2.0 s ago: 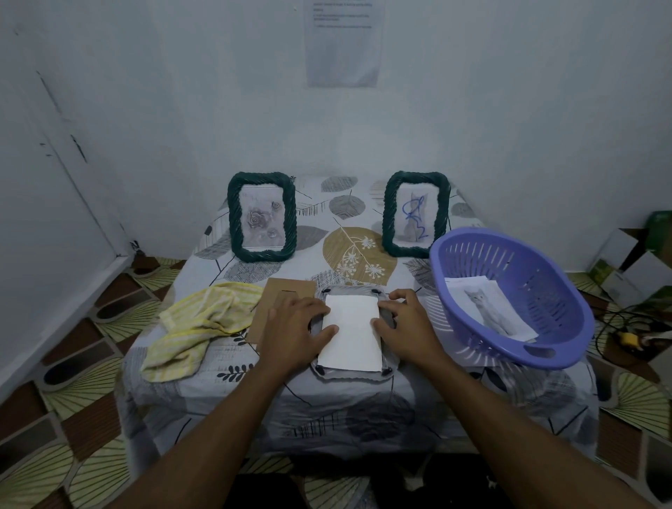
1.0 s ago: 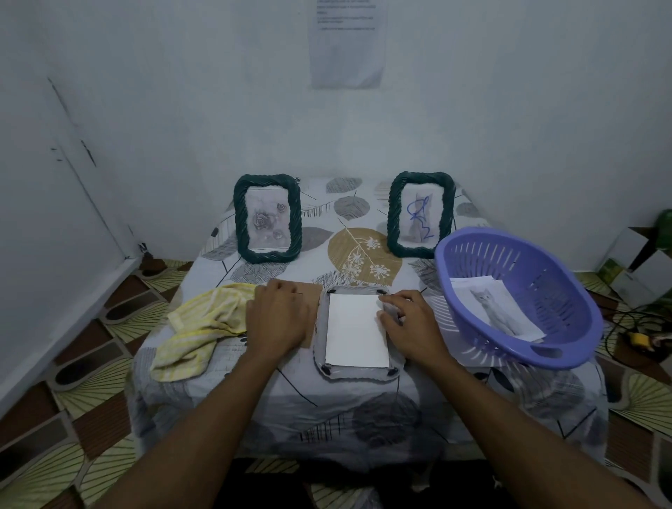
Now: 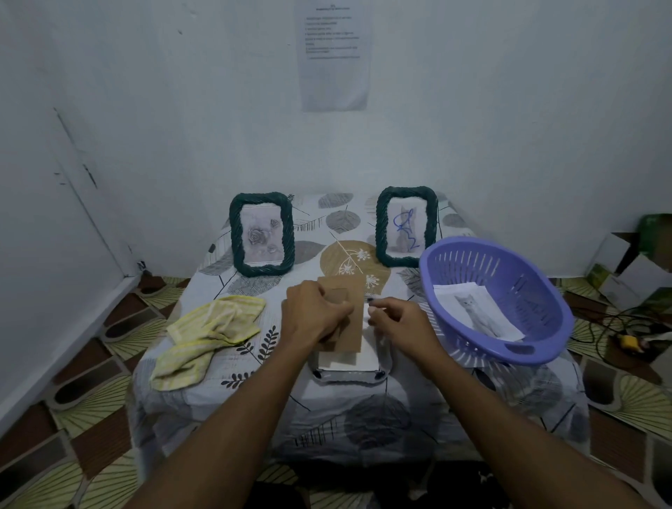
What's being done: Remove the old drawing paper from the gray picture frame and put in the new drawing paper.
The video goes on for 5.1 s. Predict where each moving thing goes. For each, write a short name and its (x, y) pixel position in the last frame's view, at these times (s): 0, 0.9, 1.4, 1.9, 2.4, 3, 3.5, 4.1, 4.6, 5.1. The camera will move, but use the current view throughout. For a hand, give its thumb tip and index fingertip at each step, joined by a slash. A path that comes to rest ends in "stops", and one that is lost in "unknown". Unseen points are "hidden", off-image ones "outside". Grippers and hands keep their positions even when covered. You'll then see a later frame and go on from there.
brown cardboard back panel: (340, 313) (349, 338) stops
left hand: (350, 301)/(330, 302) (323, 327)/(322, 320) (325, 329)/(325, 317) (326, 323)/(326, 320) (330, 309)/(327, 297) (330, 310)/(327, 298) (329, 311)/(327, 300) (329, 310)/(325, 296) (319, 370)/(325, 341) (324, 366)/(325, 341)
right hand: (373, 309)/(369, 304) (369, 329)/(376, 326) (366, 328)/(372, 325) (368, 322)/(369, 317) (369, 310)/(371, 296) (367, 311)/(369, 299) (368, 309)/(367, 300) (376, 305)/(371, 299) (377, 365)/(371, 350) (380, 371)/(374, 352)

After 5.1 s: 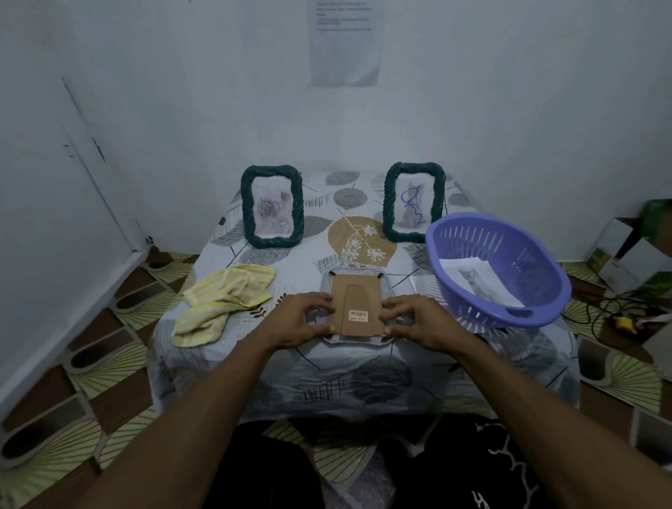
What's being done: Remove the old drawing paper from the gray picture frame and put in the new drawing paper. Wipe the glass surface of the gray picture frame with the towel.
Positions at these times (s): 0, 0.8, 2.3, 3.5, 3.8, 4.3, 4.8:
gray picture frame: (357, 306) (357, 307) (358, 305) (352, 302) (349, 279) (349, 289) (357, 286)
flower drawing paper: hidden hidden hidden (353, 297) (350, 276) (348, 286) (357, 283)
yellow striped towel: (220, 301) (220, 301) (220, 301) (220, 301) (220, 301) (209, 297) (293, 288)
left hand: (334, 329)/(334, 307) (329, 323)/(333, 308) (348, 303)/(342, 295) (325, 284)/(342, 280) (315, 271)/(330, 265) (260, 285)/(255, 279) (331, 259)/(335, 250)
right hand: (386, 334)/(380, 318) (382, 340)/(379, 317) (394, 295)/(386, 282) (376, 264)/(363, 247) (383, 274)/(374, 274) (379, 274)/(368, 274) (388, 269)/(376, 269)

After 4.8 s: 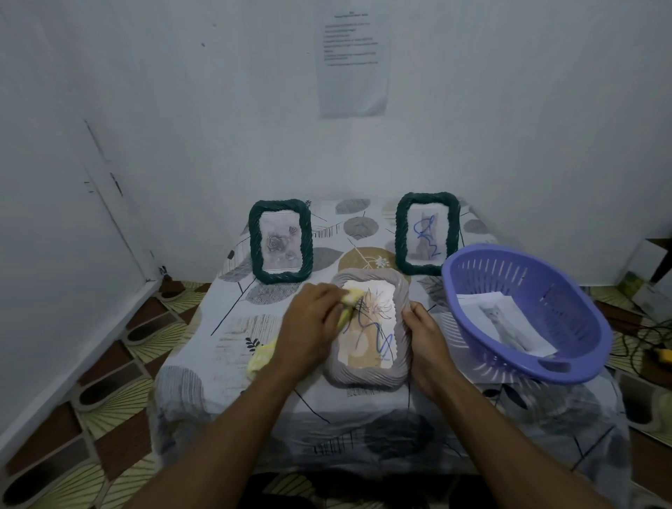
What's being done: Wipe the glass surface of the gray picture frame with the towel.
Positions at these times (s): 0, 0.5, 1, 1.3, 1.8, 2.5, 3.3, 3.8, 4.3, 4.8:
gray picture frame: (369, 329) (379, 326) (385, 309) (373, 323) (384, 315) (389, 319) (392, 317) (379, 315) (370, 311) (371, 308)
flower drawing paper: (369, 325) (382, 325) (389, 299) (381, 328) (389, 288) (391, 311) (392, 311) (392, 307) (371, 306) (372, 305)
yellow striped towel: (299, 336) (327, 321) (339, 314) (341, 301) (354, 301) (348, 316) (340, 320) (347, 295) (271, 327) (251, 335)
left hand: (340, 302)/(344, 291) (351, 319)/(363, 296) (359, 335)/(376, 310) (359, 308)/(374, 284) (377, 333)/(397, 313) (355, 338)/(369, 330) (347, 346)/(364, 344) (373, 326)/(390, 303) (273, 318)/(283, 301) (316, 290)/(328, 292)
right hand: (402, 311)/(389, 310) (406, 305)/(392, 300) (417, 292)/(404, 287) (403, 299)/(390, 290) (412, 293)/(399, 284) (422, 300)/(408, 292) (425, 295)/(410, 288) (411, 295)/(399, 285) (408, 291)/(392, 283) (409, 289)/(396, 280)

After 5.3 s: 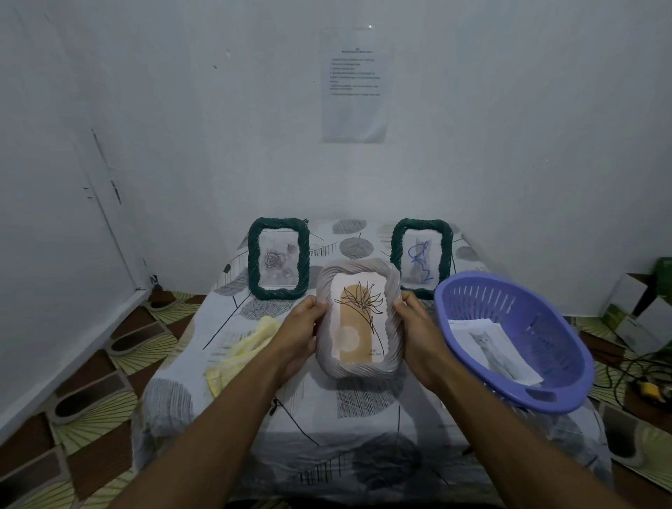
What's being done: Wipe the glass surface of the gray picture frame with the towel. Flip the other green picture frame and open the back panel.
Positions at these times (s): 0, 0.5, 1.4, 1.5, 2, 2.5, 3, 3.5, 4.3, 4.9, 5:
gray picture frame: (359, 319) (354, 273) (352, 261) stops
flower drawing paper: (359, 318) (354, 275) (352, 263) stops
green picture frame: (421, 258) (421, 258) (421, 258) (421, 258) (421, 258) (423, 253) (399, 248) (357, 317) (357, 355) (355, 375) (357, 377)
brown cardboard back panel: hidden hidden hidden hidden hidden hidden hidden hidden (355, 354) (355, 374) (355, 375)
white paper with gray drawing: (421, 259) (421, 259) (421, 259) (421, 259) (421, 259) (423, 254) (399, 249) (356, 325) hidden hidden hidden
left hand: (327, 303)/(334, 309) (323, 265)/(333, 272) (325, 257)/(331, 261) (324, 260)/(328, 261) (360, 248)/(363, 242) (410, 232)/(408, 217) (362, 243)/(371, 252) (347, 314)/(347, 319) (352, 355)/(325, 313) (329, 319)/(328, 329) (330, 319)/(330, 330)
right hand: (394, 300)/(380, 298) (382, 269)/(371, 263) (374, 256)/(368, 262) (377, 259)/(372, 264) (431, 233)/(430, 229) (440, 245)/(442, 238) (431, 235)/(427, 225) (361, 275)/(364, 279) (392, 322)/(382, 321) (381, 331)/(375, 325) (381, 330)/(376, 328)

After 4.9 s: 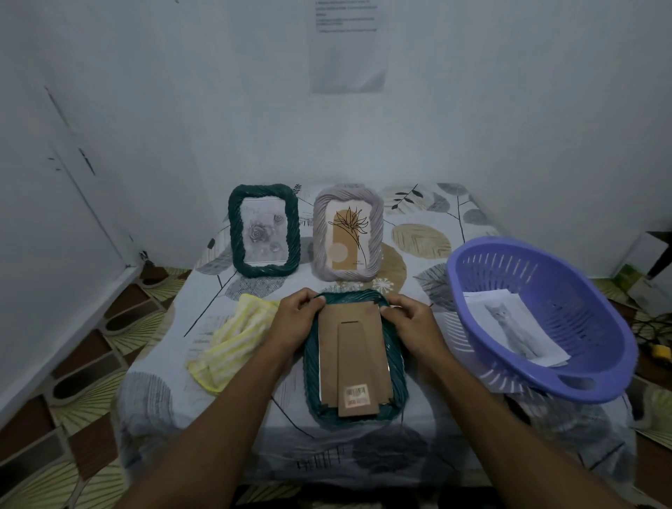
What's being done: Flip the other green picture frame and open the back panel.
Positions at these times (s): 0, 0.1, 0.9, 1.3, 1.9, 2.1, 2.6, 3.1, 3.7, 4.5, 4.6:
green picture frame: (354, 358) (356, 360) (350, 355) (356, 335) (360, 315) (360, 317) (358, 317) (365, 317) (366, 354) stops
brown cardboard back panel: (353, 357) (354, 358) (352, 353) (356, 331) (360, 311) (360, 313) (358, 313) (365, 313) (362, 336) (368, 338) (368, 337)
left hand: (323, 298)/(322, 310) (324, 298)/(323, 311) (314, 301)/(322, 290) (320, 335)/(326, 319) (334, 346)/(322, 296) (336, 351)/(321, 297) (336, 361)/(319, 294) (324, 326)/(332, 299) (289, 329)/(293, 322) (384, 350)/(345, 337) (384, 349)/(344, 333)
right hand: (381, 309)/(374, 303) (381, 309)/(375, 306) (377, 300)/(373, 310) (393, 317)/(389, 305) (387, 351)/(395, 306) (385, 357)/(394, 308) (386, 357)/(393, 307) (393, 366)/(400, 305) (411, 340)/(399, 333) (413, 337)/(408, 323) (413, 336)/(402, 319)

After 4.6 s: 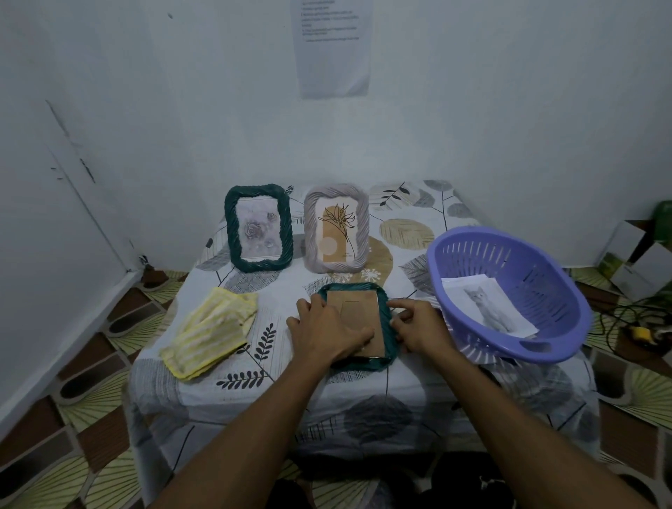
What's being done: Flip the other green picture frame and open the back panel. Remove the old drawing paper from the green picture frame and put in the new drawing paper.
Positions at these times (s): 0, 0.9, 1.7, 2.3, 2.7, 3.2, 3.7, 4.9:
brown cardboard back panel: (356, 321) (318, 290) (290, 317) (282, 321) stops
white paper with gray drawing: hidden (351, 325) (351, 325) (347, 327) (336, 305) (426, 316) (442, 335) (440, 346)
purple plastic basket: (508, 295) (508, 295) (508, 295) (508, 295) (508, 295) (530, 285) (510, 294) (502, 297)
cat drawing paper: (488, 307) (488, 307) (488, 307) (488, 307) (488, 307) (488, 307) (488, 307) (464, 292)
left hand: (370, 329)/(334, 318) (316, 286)/(299, 305) (304, 315)/(283, 312) (326, 326)/(319, 336) (316, 296)/(318, 300) (400, 311)/(403, 299) (407, 314)/(412, 324) (438, 286)/(428, 271)
right hand: (397, 318)/(387, 303) (391, 319)/(374, 312) (395, 323)/(374, 317) (381, 325)/(371, 323) (392, 299)/(386, 287) (489, 289)/(488, 288) (451, 304)/(455, 303) (474, 310)/(483, 312)

